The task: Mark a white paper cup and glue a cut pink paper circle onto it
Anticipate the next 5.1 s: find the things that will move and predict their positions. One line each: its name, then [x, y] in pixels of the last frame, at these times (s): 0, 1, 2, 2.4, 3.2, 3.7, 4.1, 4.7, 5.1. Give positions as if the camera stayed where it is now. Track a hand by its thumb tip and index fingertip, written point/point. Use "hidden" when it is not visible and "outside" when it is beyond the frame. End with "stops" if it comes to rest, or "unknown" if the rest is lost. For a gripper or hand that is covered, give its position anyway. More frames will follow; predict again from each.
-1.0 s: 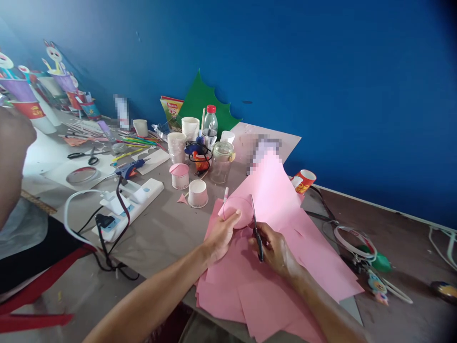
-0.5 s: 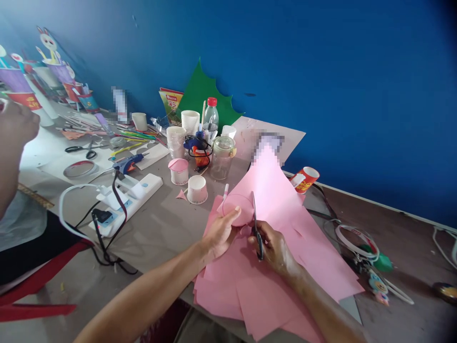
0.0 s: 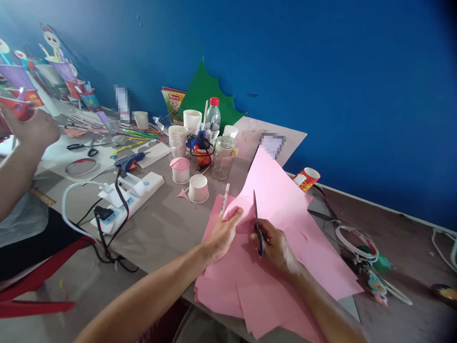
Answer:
black-handled scissors: [258, 227] [251, 230] [255, 238] [254, 238] [253, 238] [252, 238] [252, 239] stops
pink paper sheet: [271, 191] [268, 199] [257, 201] stops
pink paper circle: [240, 208] [236, 215] [233, 221] [233, 221] [234, 221] [232, 221] stops
left hand: [242, 208]/[245, 209] [238, 203]/[234, 201] [235, 200]/[228, 205] [234, 200]/[228, 207] [233, 200]/[230, 204] [230, 199]/[230, 206] [231, 199]/[236, 195] [232, 201]/[237, 199] [232, 201]/[236, 202]
right hand: [250, 232]/[251, 228] [246, 236]/[248, 234] [246, 245]/[252, 247] [246, 247]/[253, 247] [245, 244]/[254, 248] [244, 248]/[253, 248] [244, 249]/[254, 250] [245, 253]/[255, 254] [245, 253]/[254, 252]

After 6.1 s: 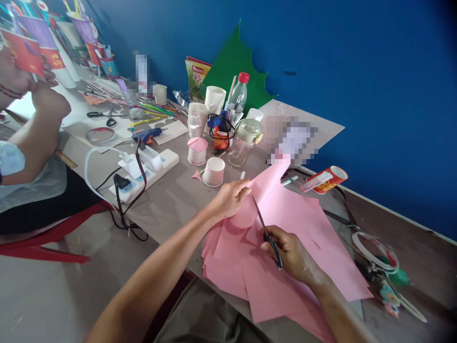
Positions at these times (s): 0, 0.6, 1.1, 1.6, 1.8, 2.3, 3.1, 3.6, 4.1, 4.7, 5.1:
black-handled scissors: [266, 233] [266, 234] [268, 238] [270, 240] [270, 240] [271, 240] [271, 241] [272, 242] [273, 242] [272, 226] [268, 227]
pink paper sheet: [271, 197] [269, 203] [267, 206] [266, 208] [266, 209] [267, 210] [267, 212] [267, 214] [267, 213] [283, 215] [277, 213]
pink paper circle: [243, 212] [241, 213] [241, 215] [239, 216] [239, 217] [240, 217] [241, 218] [239, 220] [239, 220] [257, 192] [252, 192]
left hand: [250, 189]/[252, 195] [250, 190]/[251, 195] [250, 192]/[247, 199] [250, 195]/[245, 203] [250, 195]/[246, 204] [251, 195]/[245, 203] [252, 196]/[251, 203] [252, 198]/[247, 206] [252, 199]/[251, 205] [255, 186]/[261, 184] [261, 189]/[259, 188]
right hand: [258, 244]/[262, 242] [259, 246]/[263, 244] [260, 248]/[263, 247] [262, 251]/[268, 250] [263, 250]/[268, 252] [265, 251]/[266, 251] [265, 249]/[268, 252] [266, 253]/[267, 253] [268, 254]/[269, 253] [265, 232]/[263, 228] [261, 233]/[259, 228]

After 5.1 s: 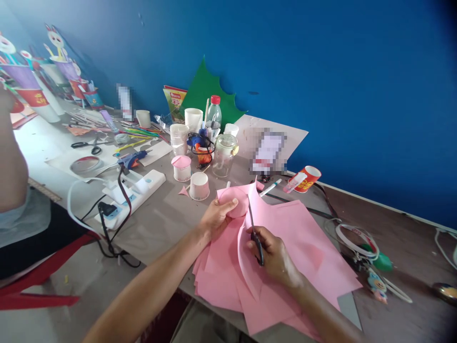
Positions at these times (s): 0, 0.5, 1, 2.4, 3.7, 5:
left hand: [241, 199]/[241, 197] [242, 201]/[240, 206] [243, 202]/[238, 211] [240, 204]/[226, 213] [240, 206]/[226, 211] [236, 208]/[227, 210]

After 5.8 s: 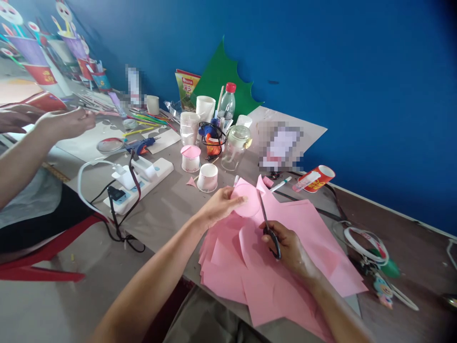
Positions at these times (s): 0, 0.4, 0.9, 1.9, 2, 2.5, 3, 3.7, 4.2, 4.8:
left hand: [251, 199]/[244, 203] [261, 203]/[256, 200] [259, 199]/[252, 207] [258, 203]/[252, 211] [259, 203]/[253, 211] [258, 205]/[253, 210] [257, 207]/[253, 212] stops

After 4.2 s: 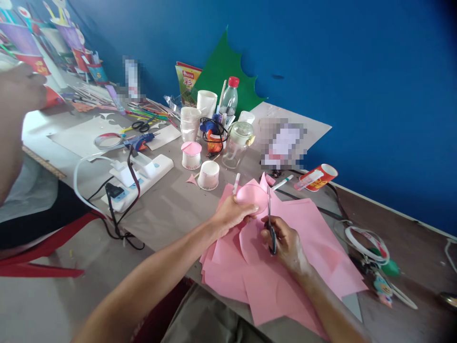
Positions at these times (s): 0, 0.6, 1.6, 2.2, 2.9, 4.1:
black-handled scissors: [270, 223] [269, 223] [269, 223] [269, 225] [293, 211] [300, 214]
pink paper circle: [251, 198] [251, 198] [251, 199] [250, 199] [257, 209] [282, 208]
left hand: [259, 208]/[256, 210] [260, 208]/[256, 211] [257, 208]/[254, 212] [256, 208]/[251, 214] [260, 221]/[257, 222] [295, 212]/[286, 202]
right hand: [259, 231]/[262, 223] [260, 231]/[262, 224] [259, 231]/[262, 226] [260, 232]/[262, 227] [281, 218]/[283, 208] [294, 210]/[294, 205]

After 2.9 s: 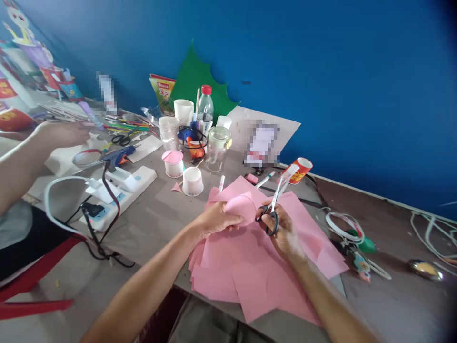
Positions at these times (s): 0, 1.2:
pink paper circle: [241, 210] [260, 206]
left hand: [244, 221]/[243, 222] [272, 208]/[265, 199]
right hand: [262, 215]/[264, 205] [272, 206]/[274, 201]

